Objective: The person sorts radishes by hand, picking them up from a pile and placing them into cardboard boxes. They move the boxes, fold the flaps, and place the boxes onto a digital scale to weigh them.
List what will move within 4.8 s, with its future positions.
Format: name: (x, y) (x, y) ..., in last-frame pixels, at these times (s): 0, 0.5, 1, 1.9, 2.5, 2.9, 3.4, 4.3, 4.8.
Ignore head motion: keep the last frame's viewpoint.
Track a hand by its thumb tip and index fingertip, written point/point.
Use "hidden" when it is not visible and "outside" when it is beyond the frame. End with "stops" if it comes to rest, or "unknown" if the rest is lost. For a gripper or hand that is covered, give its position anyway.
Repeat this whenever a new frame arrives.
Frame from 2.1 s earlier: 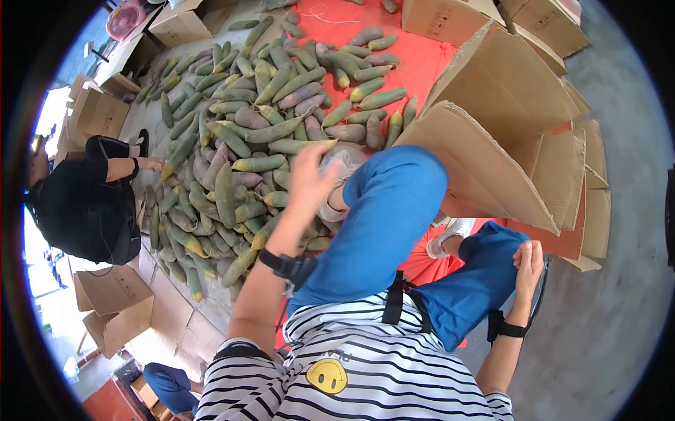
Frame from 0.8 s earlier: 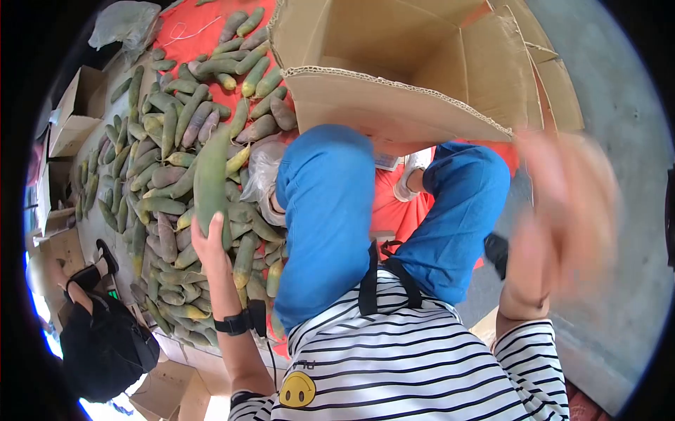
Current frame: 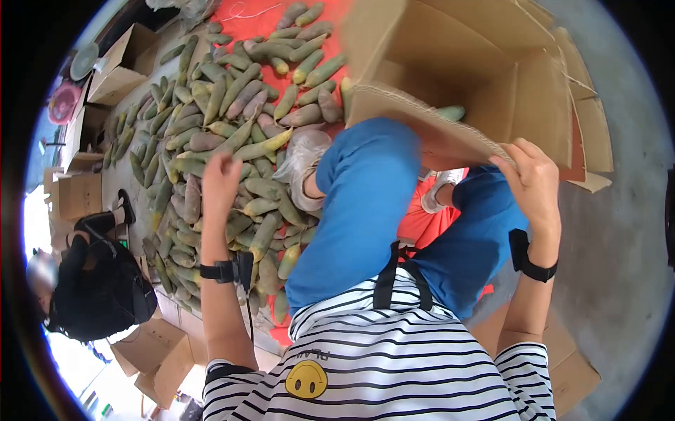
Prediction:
cardboard box with worn flaps: (454, 89) (430, 89) (448, 69) (447, 80) (436, 69) (428, 62) (450, 84) (417, 79) (417, 70)
green radish: (264, 188) (264, 188) (254, 184) (449, 105) hidden hidden hidden hidden hidden
short green radish: (259, 206) hidden hidden hidden (253, 207) (258, 200) (224, 12) hidden hidden
left hand: (238, 162)/(230, 158) (277, 208)/(251, 195) (265, 201)/(251, 186) (275, 131)/(267, 118) (273, 203)/(272, 192) (267, 205)/(254, 192) (296, 34)/outside (265, 251)/(247, 237) (269, 230)/(277, 238)
right hand: (496, 163)/(502, 153) (497, 151)/(508, 143) (492, 153)/(496, 141) (494, 163)/(499, 154) unknown

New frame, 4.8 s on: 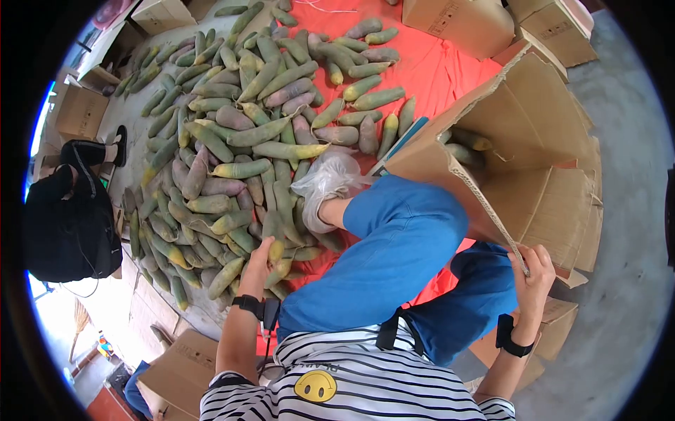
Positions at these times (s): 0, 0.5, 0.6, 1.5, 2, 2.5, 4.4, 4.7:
cardboard box with worn flaps: (501, 168) (518, 172) (518, 161) (503, 161) (507, 166) (504, 173) stops
green radish with yellow end: (273, 234) (553, 169) (587, 202) hidden hidden hidden hidden hidden
left hand: (273, 240)/(276, 248) (491, 220)/(474, 125) (507, 235)/(503, 149) (450, 276)/(467, 252) (440, 272)/(457, 247) (438, 273)/(458, 253) (211, 223)/(193, 227) (217, 227)/(212, 227)
right hand: (512, 257)/(520, 247) (514, 261)/(522, 250) (517, 260)/(525, 249) (514, 268)/(524, 261) (512, 285)/(520, 282) unknown

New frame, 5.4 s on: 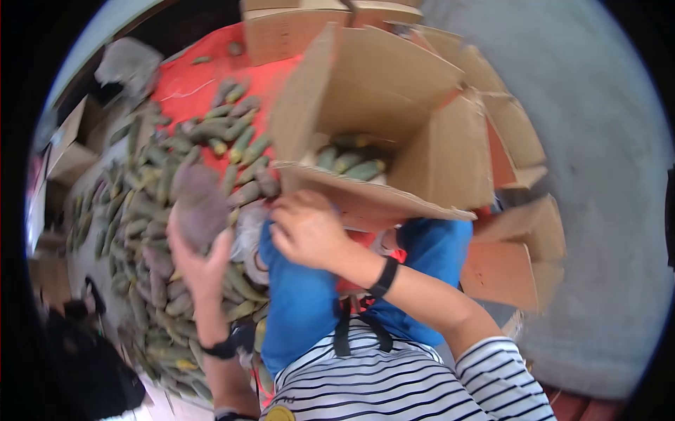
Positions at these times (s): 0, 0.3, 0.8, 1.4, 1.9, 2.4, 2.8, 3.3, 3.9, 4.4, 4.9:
purple radish: (200, 205) (372, 138) hidden hidden hidden hidden hidden hidden hidden hidden hidden
purple-green radish: (156, 260) (156, 260) (156, 260) (157, 258) (215, 259) (325, 117) (329, 132) (333, 148) (337, 163) hidden hidden
stubby grey-green radish: (180, 305) (180, 305) (180, 305) (180, 305) (180, 305) (180, 305) (180, 305) (178, 304) (199, 262) (274, 136) hidden
left hand: (222, 229)/(186, 202) (360, 173)/(336, 116) (207, 273)/(194, 269) (172, 261)/(161, 275) (216, 266)/(225, 268) (292, 170)/(254, 117) (208, 273)/(193, 264) (191, 302)/(186, 294) (194, 272)/(183, 271) (240, 158)/(220, 137) (213, 239)/(208, 228)
right hand: (278, 230)/(281, 221) (290, 232)/(287, 202) (283, 229)/(275, 219) (263, 232)/(255, 222) (264, 233)/(256, 223) (279, 238)/(273, 220) (276, 230)/(266, 222) (275, 230)/(264, 221) (276, 229)/(273, 221) stops

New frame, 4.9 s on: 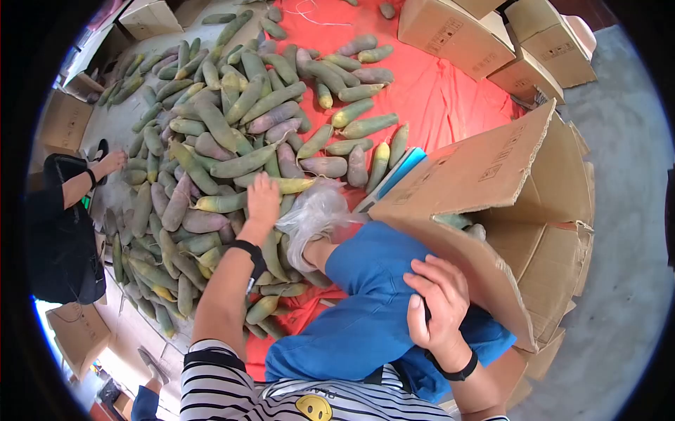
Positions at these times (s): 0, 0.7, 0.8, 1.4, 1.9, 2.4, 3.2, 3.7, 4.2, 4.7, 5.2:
curved green radish: (243, 164) (271, 176) (285, 196) (635, 205) hidden hidden hidden hidden hidden hidden hidden
long green radish with yellow tip: (281, 184) (281, 184) (281, 184) (281, 184) (267, 184) (261, 190) (422, 135) (458, 212) stops
left hand: (273, 198)/(272, 182) (269, 199)/(257, 180) (287, 221)/(273, 201) (579, 226)/(608, 161) (302, 187)/(302, 171) (286, 211)/(292, 203) (462, 316)/(446, 138) (399, 318)/(395, 288) (405, 325)/(409, 295) (411, 325)/(413, 297) (294, 281)/(282, 267)
right hand: (414, 296)/(411, 279) (406, 299)/(399, 278) (408, 300)/(402, 278) (421, 301)/(417, 285) (420, 298)/(413, 280) (416, 299)/(411, 280) (428, 301)/(430, 290) (429, 312)/(438, 298) (385, 374)/(393, 366) (525, 354)/(515, 337) (545, 310)/(539, 302)

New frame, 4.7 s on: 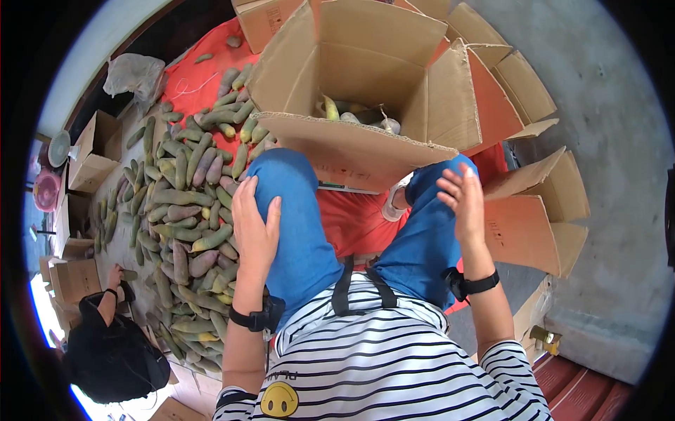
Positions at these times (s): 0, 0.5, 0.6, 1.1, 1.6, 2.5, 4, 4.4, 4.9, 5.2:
cardboard box with worn flaps: (364, 105) (371, 95) (369, 98) (361, 106) (360, 100) (366, 92) (396, 85) (350, 85) (390, 77) (410, 95)
slender green radish: hidden (233, 242) (233, 242) (233, 242) (229, 227) (343, 78) hidden hidden hidden hidden
left hand: (276, 199)/(254, 178) (252, 247)/(244, 245) (255, 269)/(245, 267) (257, 263)/(249, 263) (263, 252)/(253, 257) (299, 97)/(285, 65) (279, 104)/(271, 93) (244, 59)/(228, 70) (284, 61)/(284, 67) (308, 66)/(307, 72)
right hand: (470, 169)/(456, 165) (452, 117)/(453, 120) (453, 115)/(453, 120) (452, 119)/(456, 119) (451, 116)/(460, 114) (444, 119)/(445, 117) (485, 124)/(482, 124) (620, 282)/(619, 268) (452, 66)/(465, 82) (476, 101)/(478, 110)

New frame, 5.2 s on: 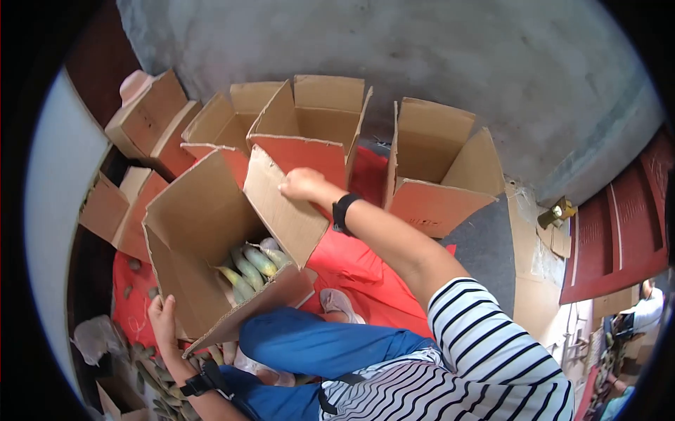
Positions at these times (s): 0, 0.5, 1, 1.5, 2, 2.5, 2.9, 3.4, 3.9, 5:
cardboard box with worn flaps: (232, 247) (364, 247) (510, 292) (499, 315) (499, 315) (499, 315) (499, 315) (499, 315) hidden hidden
empty cardboard box: (438, 171) (438, 171) (438, 171) (436, 172) (383, 218) (337, 213) (207, 241) (191, 267) (187, 293) (161, 332)
left hand: (170, 296)/(174, 299) (255, 284)/(245, 295) (475, 318)/(461, 316) (295, 321)/(291, 326) (335, 257)/(305, 235) (313, 305)/(267, 239) (161, 330)/(166, 306) (177, 357)/(170, 352) (191, 366)/(175, 365) (188, 380)/(180, 378)
right hand: (277, 188)/(290, 186) (425, 235)/(431, 241) (549, 306)/(551, 316) (438, 195)/(442, 189) (407, 253)/(409, 248) (377, 303)/(362, 289) (242, 317)/(240, 315) (218, 330)/(218, 326) (219, 336)/(218, 327) (219, 382)/(208, 385)

